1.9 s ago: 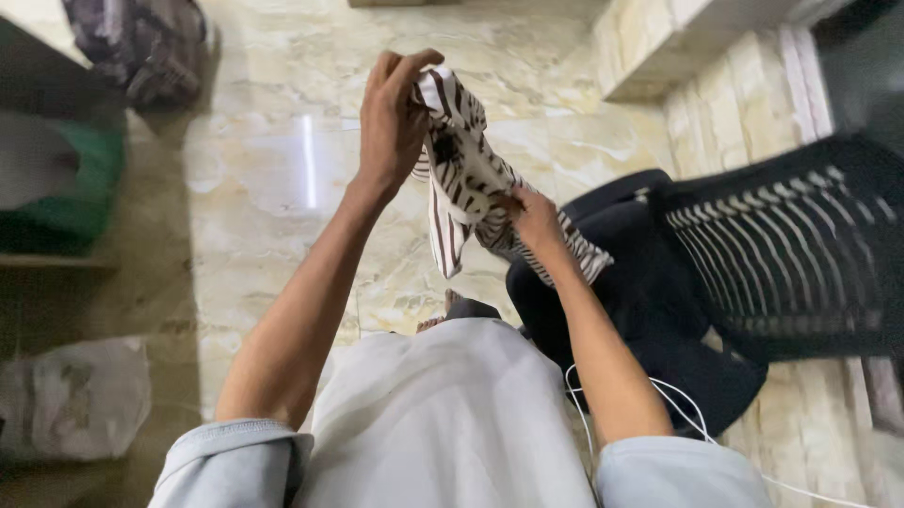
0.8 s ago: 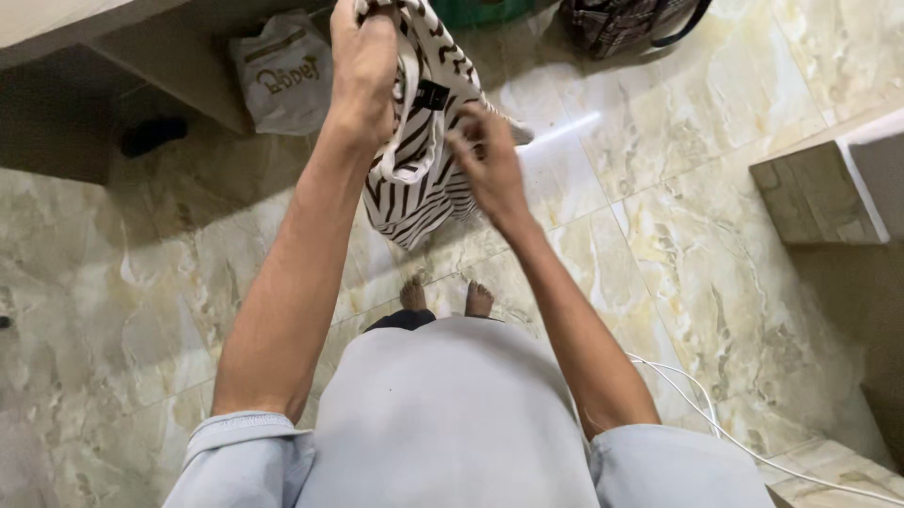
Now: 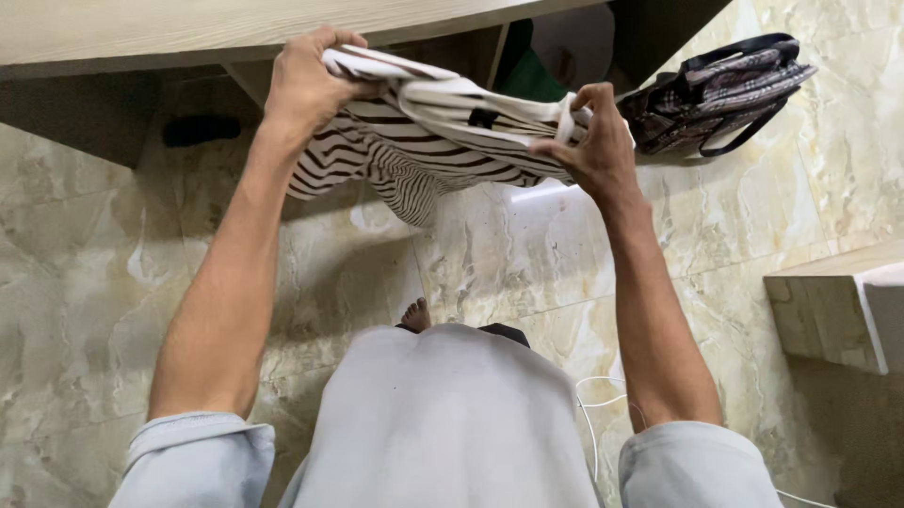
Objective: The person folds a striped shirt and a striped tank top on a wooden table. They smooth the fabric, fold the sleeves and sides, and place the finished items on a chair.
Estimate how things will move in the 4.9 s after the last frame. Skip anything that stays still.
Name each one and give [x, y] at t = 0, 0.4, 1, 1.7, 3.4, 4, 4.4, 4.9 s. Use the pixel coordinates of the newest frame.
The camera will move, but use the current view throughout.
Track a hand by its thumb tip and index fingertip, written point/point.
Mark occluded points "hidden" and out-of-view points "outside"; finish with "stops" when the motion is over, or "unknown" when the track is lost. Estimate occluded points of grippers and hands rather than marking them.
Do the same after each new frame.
white and brown striped T-shirt: [438, 141] [416, 116] [398, 68] [429, 97] outside outside outside outside
left hand: [382, 89]/[363, 52] [259, 47]/[275, 34] outside [262, 8]/[267, 18] outside outside outside outside/[320, 4]
right hand: [553, 123]/[581, 104] [548, 51]/[547, 44] outside outside/[558, 3] outside outside outside outside

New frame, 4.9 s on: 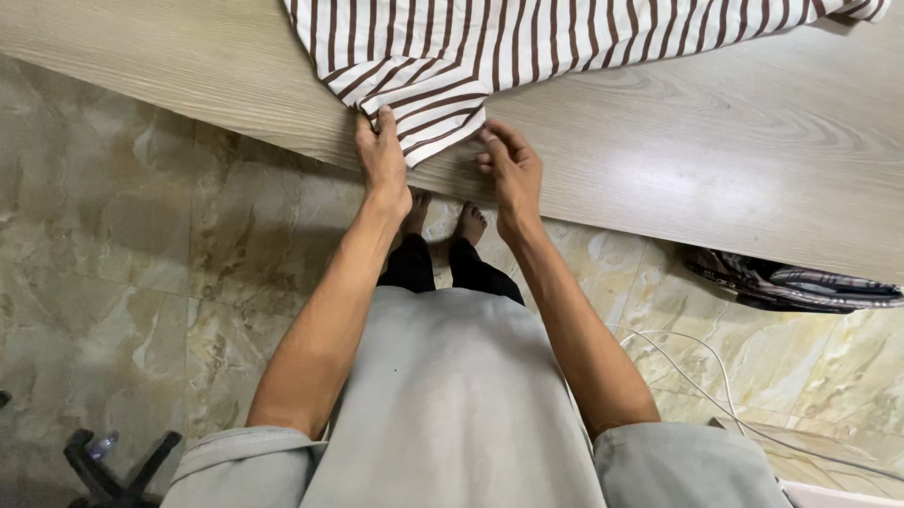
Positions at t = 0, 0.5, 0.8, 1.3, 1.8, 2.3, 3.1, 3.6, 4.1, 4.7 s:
white and brown striped T-shirt: [544, 28] [541, 23] [546, 14] [516, 42] [496, 30] [496, 36] [501, 29] [505, 18] [502, 15] [533, 31]
left hand: [385, 108]/[384, 99] [348, 120]/[365, 130] [344, 69]/[357, 81] [277, 66]/[290, 61] [337, 47]/[331, 4] [380, 72]/[362, 11] [361, 15]/[330, 52] outside outside outside
right hand: [486, 135]/[486, 120] [482, 103]/[479, 109] [460, 112]/[489, 98] [425, 171]/[438, 173] [703, 168]/[743, 173] [706, 161]/[694, 167] [726, 200]/[751, 192] outside outside outside

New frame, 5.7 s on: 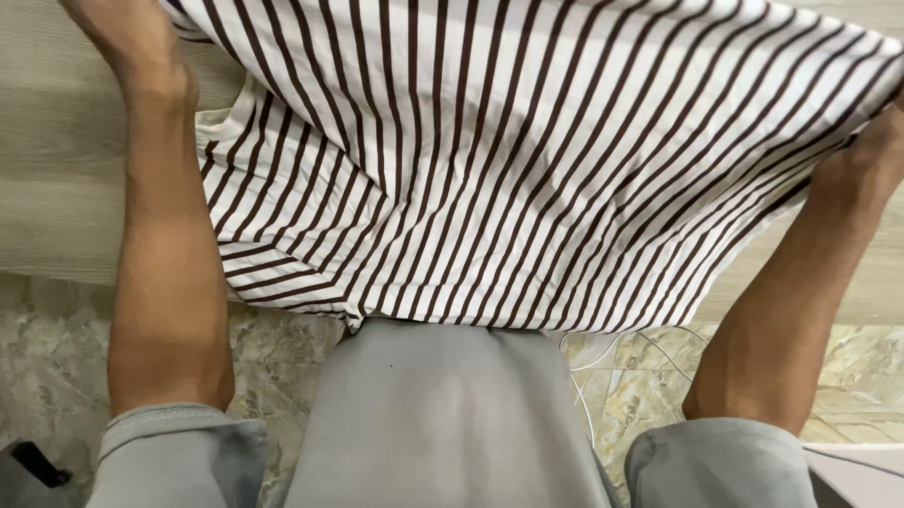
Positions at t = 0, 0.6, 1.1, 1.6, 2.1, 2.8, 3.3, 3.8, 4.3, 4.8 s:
white and brown striped T-shirt: [487, 148] [478, 118] [479, 137] [481, 154] [490, 198] [487, 218] [477, 238] [478, 224] [480, 205] [481, 202]
left hand: outside [225, 12]/outside [294, 134]/[243, 85] [366, 184]/[333, 146] [298, 270]/[250, 252] [252, 289]/[257, 283] [291, 266]/[275, 241] [271, 240]/[222, 213] [424, 257]/[408, 219] [277, 239]/[230, 209]

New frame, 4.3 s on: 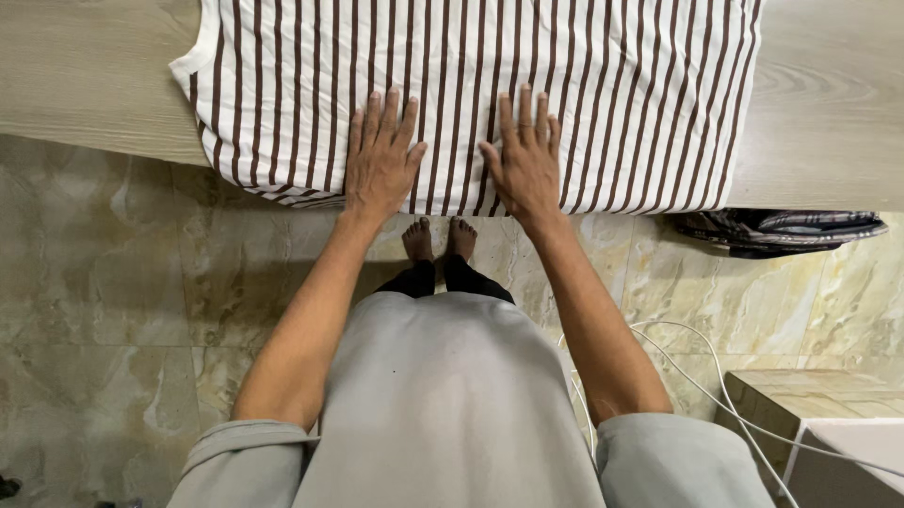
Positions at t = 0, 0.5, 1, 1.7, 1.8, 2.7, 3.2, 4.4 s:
white and brown striped T-shirt: [473, 78] [474, 68] [482, 28] [498, 5] [488, 7] [503, 6] [497, 13] [508, 41]
left hand: [416, 142]/[401, 95] [264, 116]/[215, 77] [446, 67]/[435, 18] outside outside outside outside [602, 59]/[619, 13]
right hand: [491, 141]/[519, 94] [648, 160]/[692, 138] [518, 72]/[549, 26] outside outside outside [644, 8]/outside [699, 200]/[697, 209]

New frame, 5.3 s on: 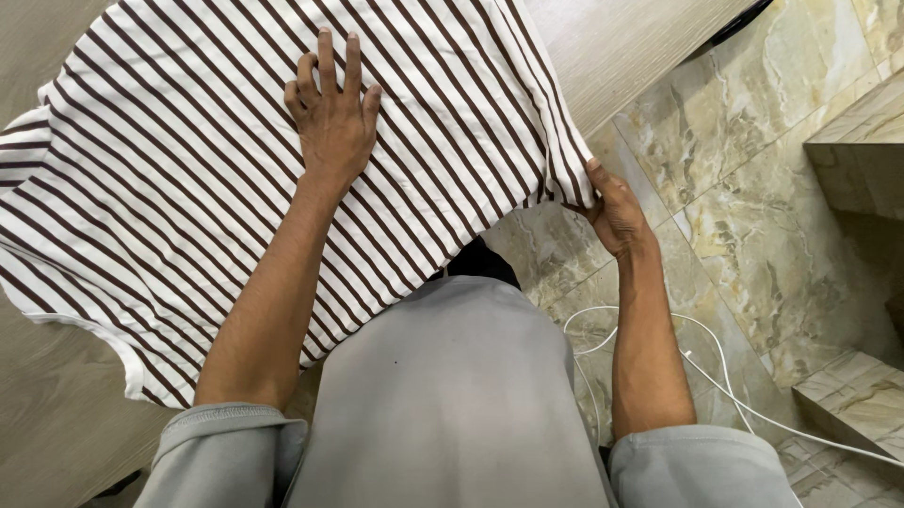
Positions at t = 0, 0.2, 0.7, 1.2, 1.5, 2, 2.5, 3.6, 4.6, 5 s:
white and brown striped T-shirt: [297, 162] [298, 159] [296, 160] [294, 163] [300, 164] [296, 175] [300, 168] [332, 216] [364, 228] [379, 229]
left hand: [375, 90]/[352, 43] [376, 91]/[351, 44] [383, 76]/[363, 27] [414, 98]/[402, 45] [430, 111]/[419, 58] [443, 127]/[415, 77] [439, 132]/[412, 85] [279, 321]/[234, 320] [284, 392]/[273, 382] [304, 398]/[308, 385]
right hand: [597, 162]/[576, 170] [596, 163]/[583, 176] [605, 173]/[602, 171] [623, 169]/[607, 175] [648, 132]/[634, 149] [531, 33]/[556, 30] [507, 27]/[512, 21] [565, 89]/[586, 34] [577, 149]/[559, 143] [584, 149]/[570, 147]

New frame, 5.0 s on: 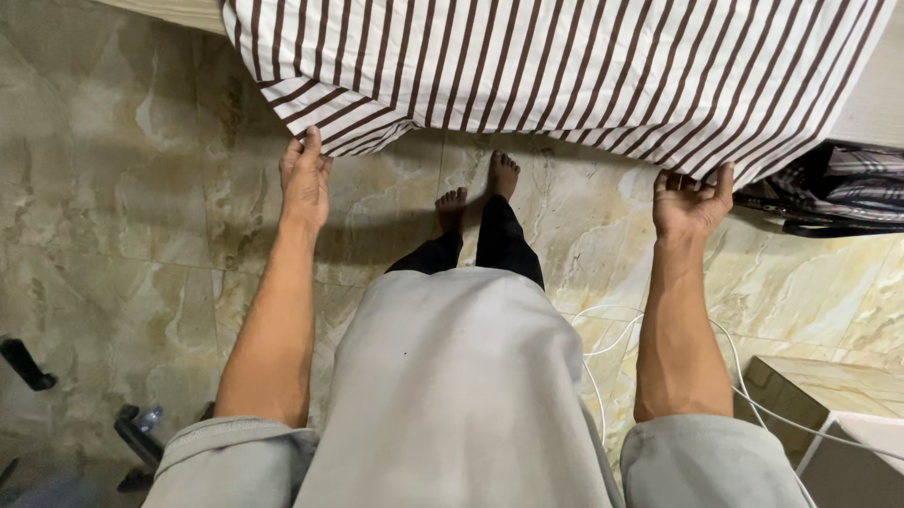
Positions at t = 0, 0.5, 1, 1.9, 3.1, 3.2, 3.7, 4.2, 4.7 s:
white and brown striped T-shirt: [537, 54] [533, 59] [557, 61] outside outside outside outside outside outside
left hand: [311, 129]/[319, 128] [310, 140]/[324, 150] [240, 96]/[262, 73] outside outside outside outside outside outside
right hand: [730, 167]/[714, 159] [768, 194]/[746, 192] [838, 163]/[825, 166] [823, 4]/outside outside outside outside outside outside

